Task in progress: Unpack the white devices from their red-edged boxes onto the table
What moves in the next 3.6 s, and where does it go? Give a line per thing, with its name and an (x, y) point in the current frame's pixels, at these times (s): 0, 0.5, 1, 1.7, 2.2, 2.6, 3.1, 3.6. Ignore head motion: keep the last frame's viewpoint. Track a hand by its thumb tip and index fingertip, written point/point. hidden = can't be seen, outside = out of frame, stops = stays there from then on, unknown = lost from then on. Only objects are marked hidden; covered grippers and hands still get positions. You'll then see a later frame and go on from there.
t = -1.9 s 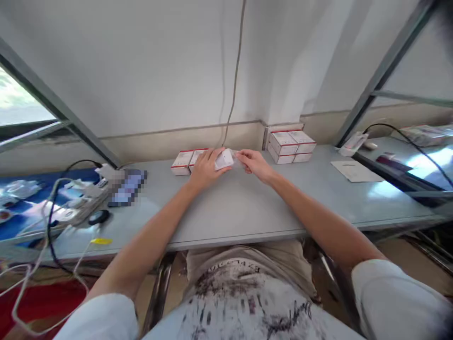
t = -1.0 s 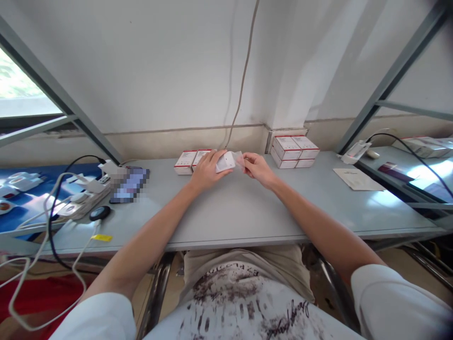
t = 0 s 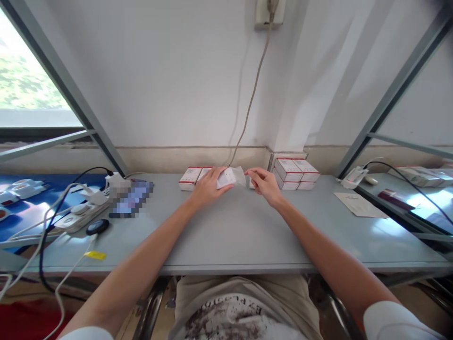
white device: (226, 178) (231, 183) (240, 175) (250, 170) (248, 171) (242, 183) (244, 185) (268, 173)
clear plastic bag: (235, 176) (237, 182) (230, 178) (211, 199) (211, 200) hidden hidden hidden
left hand: (232, 185)/(227, 168) (236, 191)/(234, 172) (232, 184)/(231, 171) (208, 206)/(204, 187) (213, 214)/(213, 196) (224, 209)/(226, 185) (242, 200)/(247, 180) (235, 188)/(237, 183)
right hand: (248, 172)/(246, 176) (239, 181)/(244, 189) (253, 169)/(253, 177) (261, 165)/(263, 173) (259, 165)/(262, 173) (253, 172)/(256, 178) (251, 174)/(251, 177) (269, 165)/(272, 160)

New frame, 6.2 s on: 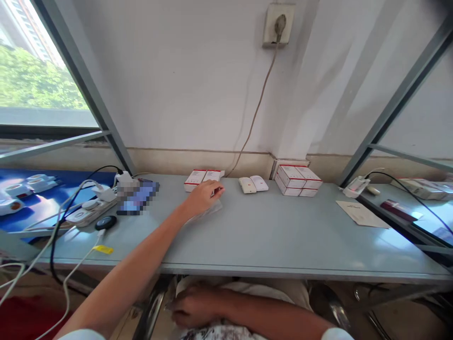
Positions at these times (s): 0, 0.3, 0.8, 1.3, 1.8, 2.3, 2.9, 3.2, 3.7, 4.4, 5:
red-edged white box: (292, 176) (292, 176) (292, 176) (292, 176) (292, 176) (292, 176) (292, 176) (292, 176) (292, 176) (287, 172) (285, 164)
left hand: (223, 189)/(223, 193) (224, 190)/(223, 193) (224, 189)/(223, 193) (220, 188)/(218, 191) (218, 195)/(209, 199) (225, 201)/(217, 201) (219, 199)/(216, 198) (219, 198)/(217, 201) (220, 199)/(217, 199) (223, 197)/(221, 199) (227, 190)/(227, 192)
right hand: (174, 323)/(187, 313) (176, 330)/(190, 321) (165, 334)/(184, 321) (179, 315)/(190, 308) (257, 174)/(256, 174) (260, 180)/(260, 176) (258, 182)/(261, 177) (259, 182)/(263, 174) (261, 180)/(263, 177) (282, 170)/(292, 166) (279, 171)/(288, 156)

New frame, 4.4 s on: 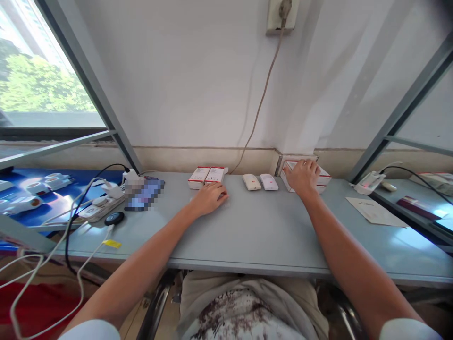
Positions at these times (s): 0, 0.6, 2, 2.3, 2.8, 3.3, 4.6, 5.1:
red-edged white box: (292, 169) (290, 161) (239, 179) (240, 179) (238, 180) (238, 178) (241, 184) (240, 180)
left hand: (226, 195)/(224, 197) (230, 188)/(229, 190) (241, 188)/(235, 169) (242, 189)/(237, 169) (241, 191)/(236, 169) (238, 187)/(236, 167) (240, 192)/(239, 171) (240, 190)/(237, 168)
right hand: (287, 168)/(298, 163) (284, 168)/(293, 152) (250, 168)/(253, 177) (252, 169)/(253, 179) (259, 169)/(260, 169) (256, 174)/(254, 173) (254, 178)/(255, 183) (257, 171)/(259, 177)

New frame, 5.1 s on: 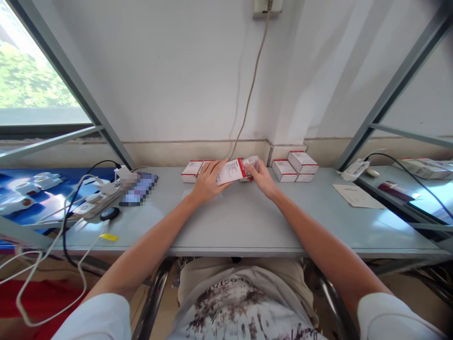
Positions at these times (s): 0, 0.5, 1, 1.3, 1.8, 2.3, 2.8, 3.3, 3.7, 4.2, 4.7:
red-edged white box: (231, 171) (232, 173) (227, 169) (194, 154) (193, 159) stops
white device: (248, 165) (250, 167) (254, 163) (257, 162) (253, 164) (233, 174) (230, 175) (228, 177) (229, 178) (227, 175) (228, 173)
clear plastic bag: (251, 163) (253, 165) (256, 163) (259, 162) (256, 164) (237, 171) stops
left hand: (232, 181)/(228, 159) (233, 183)/(230, 165) (224, 179)/(227, 163) (199, 161)/(193, 152) (197, 163)/(191, 157) (235, 186)/(231, 164) (230, 184)/(230, 166) (226, 186)/(227, 169) (232, 187)/(227, 171) (230, 184)/(226, 166) (230, 182)/(229, 164)
right hand: (247, 161)/(250, 168) (252, 158)/(250, 170) (266, 153)/(262, 162) (272, 154)/(268, 162) (268, 154)/(264, 164) (243, 164)/(240, 171) (243, 168)/(250, 169) (240, 169)/(241, 171) (242, 174)/(244, 176) (240, 172)/(240, 174) (237, 173)/(242, 183)

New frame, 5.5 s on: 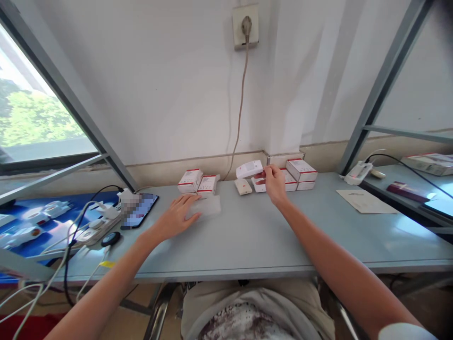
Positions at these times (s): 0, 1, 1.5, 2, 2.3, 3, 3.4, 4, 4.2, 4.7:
white device: (249, 169) (255, 175) (253, 201) (244, 209) (242, 209) (242, 206) stops
red-edged white box: (302, 169) (302, 169) (302, 169) (302, 169) (302, 169) (306, 169) (296, 168) (220, 184) (222, 188) (224, 192)
left hand: (200, 211)/(202, 197) (207, 213)/(213, 200) (219, 187)/(220, 191) (222, 196)/(221, 201) (220, 192)/(221, 194) (212, 188)/(213, 179) (213, 186)/(215, 179) (219, 183)/(218, 183) (220, 184)/(220, 181) (217, 183)/(221, 185)
right hand: (263, 163)/(265, 174) (269, 165)/(271, 170) (253, 180)/(254, 187) (246, 186)/(249, 189) (241, 201)/(240, 200) (281, 170)/(285, 161) (292, 172)/(301, 166) (223, 198)/(224, 180) (239, 179)/(242, 170) (249, 175)/(247, 176)

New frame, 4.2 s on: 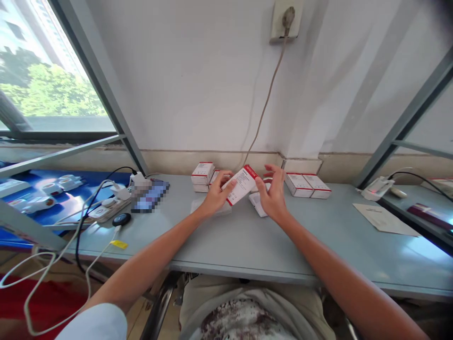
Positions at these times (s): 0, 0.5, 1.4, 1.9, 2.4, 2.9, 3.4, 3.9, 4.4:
red-edged white box: (240, 184) (240, 189) (235, 185) (238, 188) (242, 189) (237, 186) (249, 180) (224, 169) (221, 171)
white device in clear bag: hidden hidden hidden hidden (261, 180) (260, 175) (274, 172) stops
left hand: (237, 180)/(234, 177) (234, 178)/(236, 181) (230, 174)/(232, 177) (232, 178)/(234, 178) (236, 180)/(237, 179) (230, 175)/(232, 178) (237, 198)/(239, 175) (227, 185)/(220, 172) (222, 182)/(222, 173)
right hand: (258, 178)/(259, 169) (265, 175)/(262, 176) (254, 181)/(250, 174) (252, 184)/(250, 180) (265, 174)/(265, 180) (255, 177)/(262, 172) (279, 169)/(283, 175) (285, 170)/(290, 176) (282, 169)/(287, 176)

